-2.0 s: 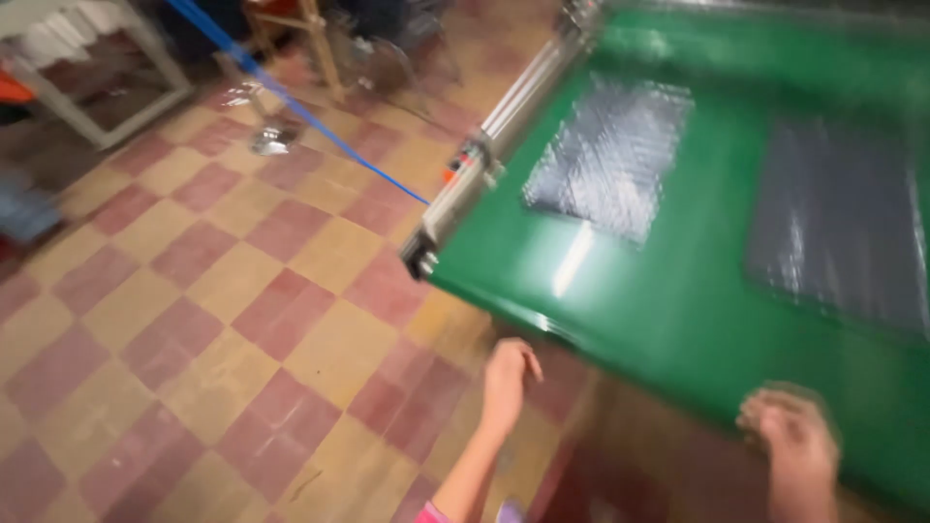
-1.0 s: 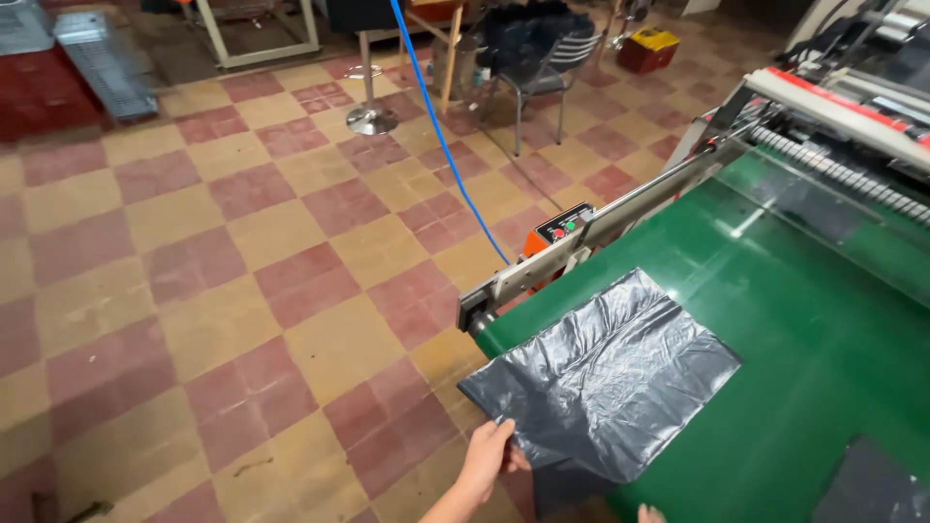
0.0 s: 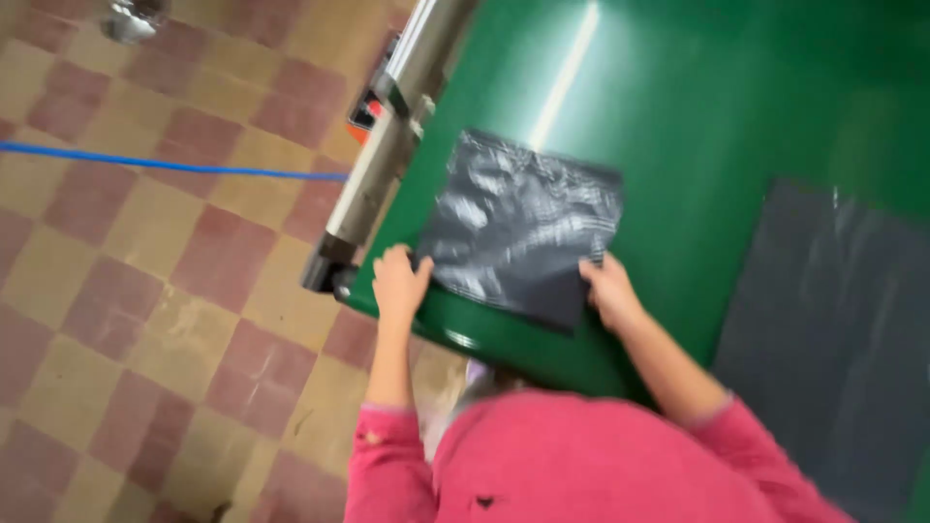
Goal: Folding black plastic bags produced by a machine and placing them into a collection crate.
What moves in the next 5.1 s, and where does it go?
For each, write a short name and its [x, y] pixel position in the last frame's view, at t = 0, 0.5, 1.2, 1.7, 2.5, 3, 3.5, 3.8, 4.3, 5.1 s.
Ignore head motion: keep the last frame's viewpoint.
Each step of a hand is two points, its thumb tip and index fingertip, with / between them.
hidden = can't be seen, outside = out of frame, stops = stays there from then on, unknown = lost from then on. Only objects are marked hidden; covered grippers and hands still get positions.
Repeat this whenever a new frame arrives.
black plastic bag: [520, 230] [516, 224] [506, 198] [532, 252] [596, 306] [520, 276] stops
black plastic bag: [828, 349] [828, 349] [828, 349] [828, 349] [828, 349] [828, 349] [855, 485] [859, 390] [802, 310] [845, 375]
left hand: [434, 270]/[411, 258] [429, 251]/[419, 251] [464, 156]/[491, 169] [475, 244]/[467, 197] [561, 268]/[537, 278] [642, 460]/[628, 444] [645, 479]/[629, 464] [688, 344]/[694, 352] [716, 261]/[723, 234] [675, 294]/[674, 274]
right hand: [585, 267]/[580, 264] [595, 230]/[601, 228] [572, 196]/[579, 181] [571, 319]/[569, 309] [605, 330]/[599, 315] unknown

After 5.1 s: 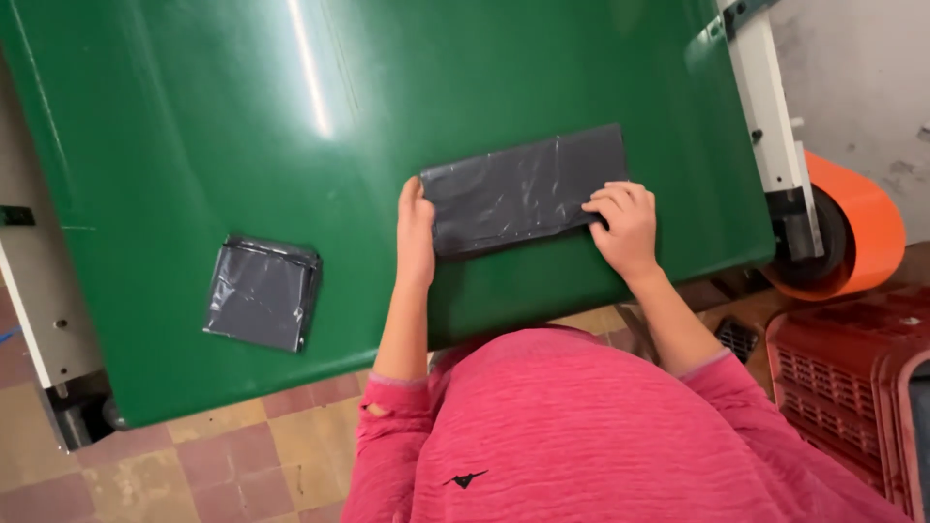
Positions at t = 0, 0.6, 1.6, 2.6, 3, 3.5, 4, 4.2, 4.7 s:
black plastic bag: [523, 189] [555, 212] [513, 224] [365, 295] [436, 307] [842, 422] hidden hidden hidden
black plastic bag: hidden hidden hidden hidden [145, 302] [145, 302] [145, 302] [145, 302] [221, 242]
left hand: [418, 201]/[424, 179] [537, 238]/[530, 246] [462, 240]/[447, 228] [333, 300]/[316, 283] [314, 274]/[329, 284] [321, 253]/[347, 254] [316, 344]/[308, 341] [276, 350]/[274, 357] [215, 344]/[201, 329]
right hand: [597, 220]/[590, 209] [551, 277]/[536, 262] [508, 230]/[512, 199] [362, 297]/[364, 252] [474, 299]/[489, 270] [845, 438]/[885, 438] unknown

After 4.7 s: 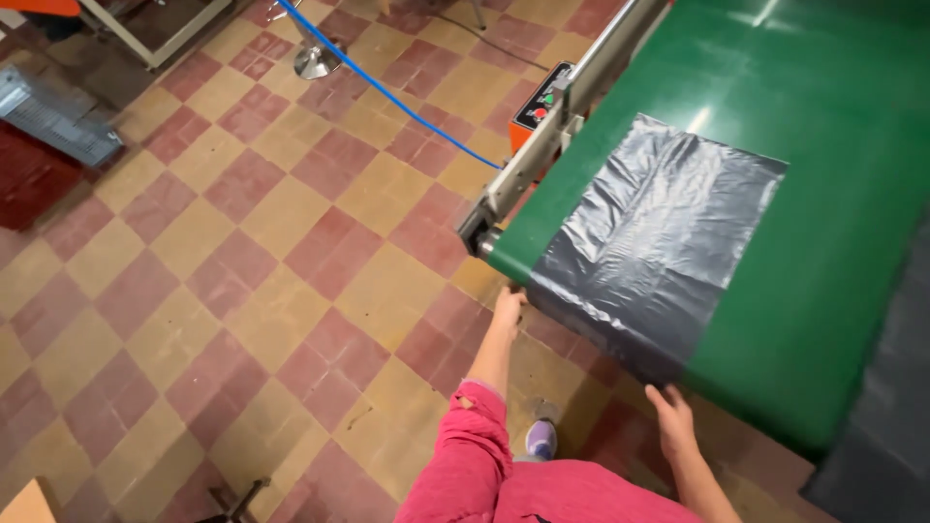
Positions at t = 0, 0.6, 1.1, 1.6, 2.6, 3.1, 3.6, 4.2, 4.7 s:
black plastic bag: [654, 247] [614, 211] [604, 199] [633, 187] [612, 240] [611, 241] [636, 226] stops
black plastic bag: [889, 407] [889, 407] [889, 407] [889, 407] [889, 407] [889, 407] [842, 340] [855, 299] [822, 313]
left hand: [523, 297]/[514, 280] [489, 242]/[505, 251] [529, 193]/[525, 172] [584, 192]/[574, 177] [569, 267]/[560, 273] [584, 225]/[562, 222] [751, 421]/[789, 424] [855, 237]/[848, 228] [832, 200]/[811, 192]
right hand: [651, 388]/[662, 382] [693, 326]/[682, 321] [660, 189]/[665, 184] [655, 189]/[657, 177] [578, 300]/[576, 286] [623, 302]/[617, 294] [768, 482]/[767, 464] outside outside

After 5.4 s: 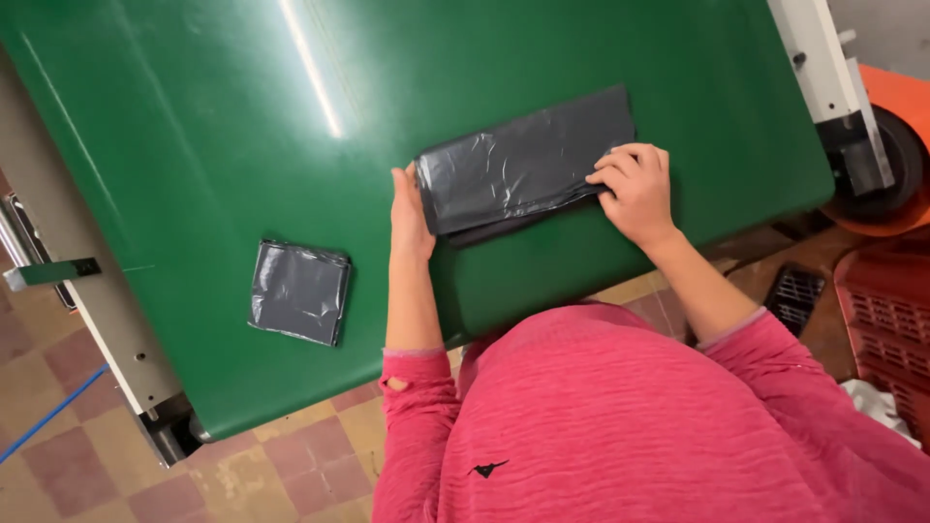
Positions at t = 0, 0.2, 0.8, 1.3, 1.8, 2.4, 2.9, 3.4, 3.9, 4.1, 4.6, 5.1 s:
black plastic bag: [526, 163] [535, 170] [535, 185] [571, 176] [412, 233] [454, 243] [464, 307] outside outside outside outside hidden
left hand: [398, 174]/[430, 157] [485, 237]/[451, 203] [478, 171]/[502, 195] [524, 177]/[508, 165] [377, 247]/[360, 231] [421, 240]/[395, 225] [435, 309]/[417, 294] [462, 309]/[464, 310] [799, 333]/[796, 319] outside outside [560, 329]/[545, 319]
right hand: [605, 186]/[599, 179] [607, 203]/[598, 191] [564, 219]/[559, 218] [588, 205]/[580, 194] [449, 247]/[451, 224] [459, 240]/[460, 201] [489, 278]/[495, 251] outside outside outside outside outside

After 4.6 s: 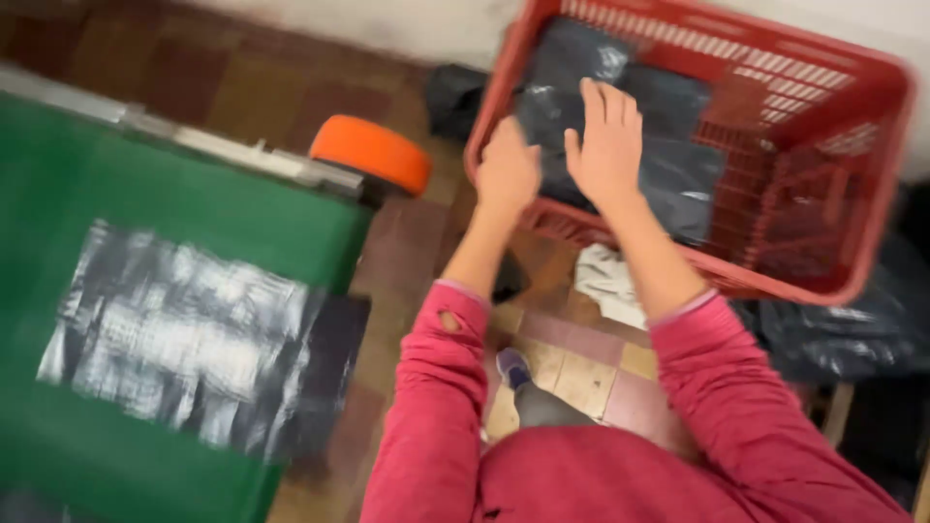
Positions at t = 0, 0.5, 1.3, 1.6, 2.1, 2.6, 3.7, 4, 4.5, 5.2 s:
black plastic bag: [203, 346] [203, 346] [176, 403] [215, 362] [196, 373] [221, 371] [290, 346] [281, 322] stops
left hand: [537, 151]/[511, 129] [333, 422]/[331, 419] outside [112, 447]/[102, 441] [138, 441]/[102, 450] [135, 482]/[166, 443] [209, 394]/[231, 396] [182, 492]/[188, 502] outside outside
right hand: [574, 140]/[600, 92] [453, 201]/[459, 174] [299, 297]/[292, 289] [145, 258]/[168, 272] [152, 322]/[132, 309] [244, 344]/[228, 351] [299, 360]/[293, 362] [325, 389]/[334, 393] outside [51, 474]/[53, 493]

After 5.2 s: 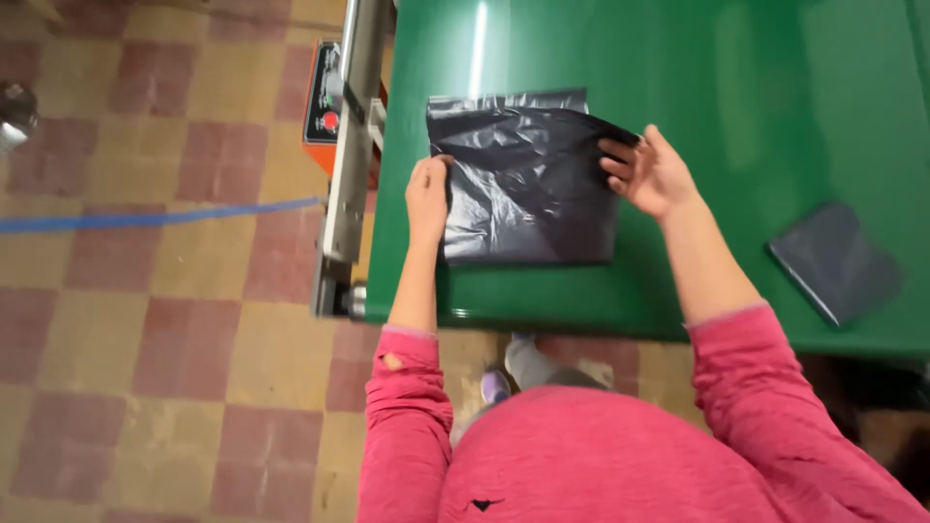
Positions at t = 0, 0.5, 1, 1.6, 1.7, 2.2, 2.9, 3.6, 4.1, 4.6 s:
black plastic bag: [526, 180] [519, 163] [527, 160] [539, 169] [544, 177] [554, 214] [789, 238] [814, 210] outside outside
left hand: [438, 172]/[447, 170] [461, 167]/[440, 144] [414, 148]/[466, 146] [473, 232]/[470, 219] [481, 244]/[477, 238] [502, 196]/[508, 214] [748, 221]/[743, 207] [812, 188]/[790, 167] outside [884, 381]/[896, 357]
right hand: [643, 136]/[618, 144] [544, 103]/[546, 78] [587, 157]/[586, 147] [589, 205]/[584, 194] [568, 226]/[556, 208] [570, 234]/[560, 226] [792, 242]/[817, 228] [862, 222]/[926, 201] outside outside

